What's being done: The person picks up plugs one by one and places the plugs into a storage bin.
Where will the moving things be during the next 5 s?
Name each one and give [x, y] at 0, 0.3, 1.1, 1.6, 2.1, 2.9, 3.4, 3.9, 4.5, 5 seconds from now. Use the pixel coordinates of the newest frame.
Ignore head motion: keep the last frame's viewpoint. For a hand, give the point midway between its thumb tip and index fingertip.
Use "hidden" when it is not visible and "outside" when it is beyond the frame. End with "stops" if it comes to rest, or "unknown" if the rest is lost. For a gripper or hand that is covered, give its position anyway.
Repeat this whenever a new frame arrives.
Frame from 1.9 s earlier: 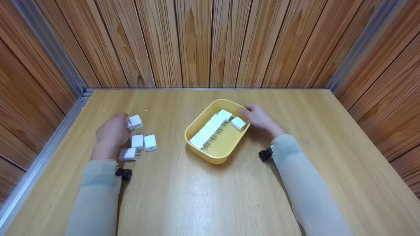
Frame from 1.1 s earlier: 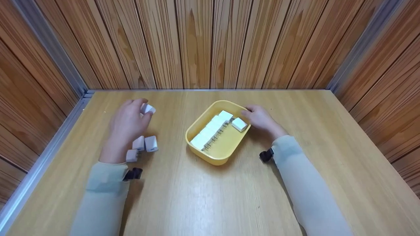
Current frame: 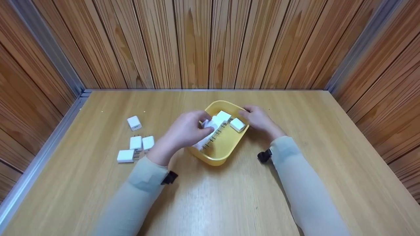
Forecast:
white plug: [207, 124] [215, 123] [233, 127] [235, 129] [236, 130] [236, 131] [237, 131] [233, 130] stops
left hand: [216, 126] [223, 125] [236, 127] [236, 131] [237, 132] [233, 132] [235, 131] [235, 130] [198, 110] [167, 104]

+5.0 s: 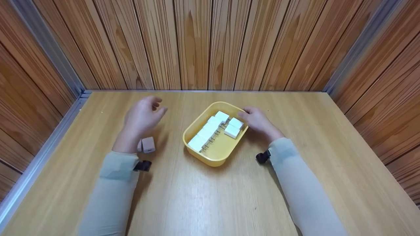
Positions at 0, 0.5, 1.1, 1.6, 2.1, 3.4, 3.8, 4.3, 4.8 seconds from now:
white plug: hidden hidden [138, 123] [140, 123] [143, 119] [179, 109] [188, 113] [202, 117] [212, 121]
left hand: [167, 105] [151, 113] [143, 124] [143, 122] [147, 118] [183, 110] [193, 114] [206, 118] [216, 124]

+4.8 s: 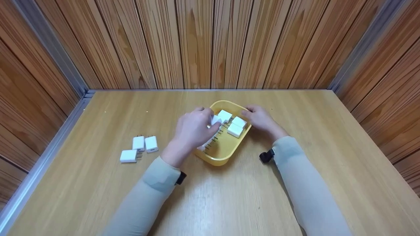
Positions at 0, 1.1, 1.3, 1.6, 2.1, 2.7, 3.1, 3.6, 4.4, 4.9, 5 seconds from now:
white plug: [215, 121] [232, 135] [232, 135] [233, 135] [234, 136] [234, 139] [233, 138] stops
left hand: [219, 123] [235, 137] [235, 138] [236, 137] [236, 139] [234, 143] [230, 142] [230, 142] [232, 141] [232, 134] [231, 131]

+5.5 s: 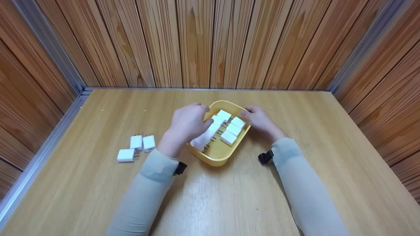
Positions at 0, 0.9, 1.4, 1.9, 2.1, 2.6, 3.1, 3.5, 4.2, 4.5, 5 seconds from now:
white plug: [149, 143] [149, 143] [149, 143] [149, 143] [149, 143] [153, 143] [158, 135] [158, 131] [164, 117] [169, 114] [181, 117]
left hand: [214, 118] [178, 118] [162, 124] [162, 135] [160, 140] [156, 146] [162, 136] [163, 132] [169, 117] [174, 114] [188, 117]

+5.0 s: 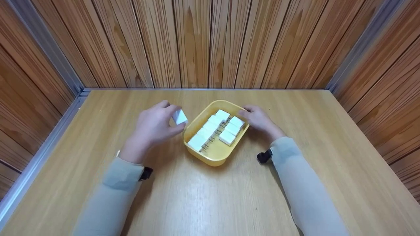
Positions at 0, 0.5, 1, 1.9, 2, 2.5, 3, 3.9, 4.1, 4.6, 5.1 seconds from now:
white plug: [179, 117] [191, 122] [208, 127] [224, 138] [224, 139] [226, 142] [225, 144] stops
left hand: [186, 117] [197, 123] [212, 130] [225, 141] [226, 142] [227, 145] [226, 147] stops

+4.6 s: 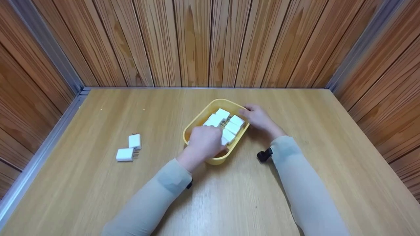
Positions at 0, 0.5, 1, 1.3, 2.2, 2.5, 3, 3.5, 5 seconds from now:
left hand: [224, 145] [224, 146] [220, 144] [220, 143] [213, 126] [203, 115] [177, 113] [154, 122] [145, 142]

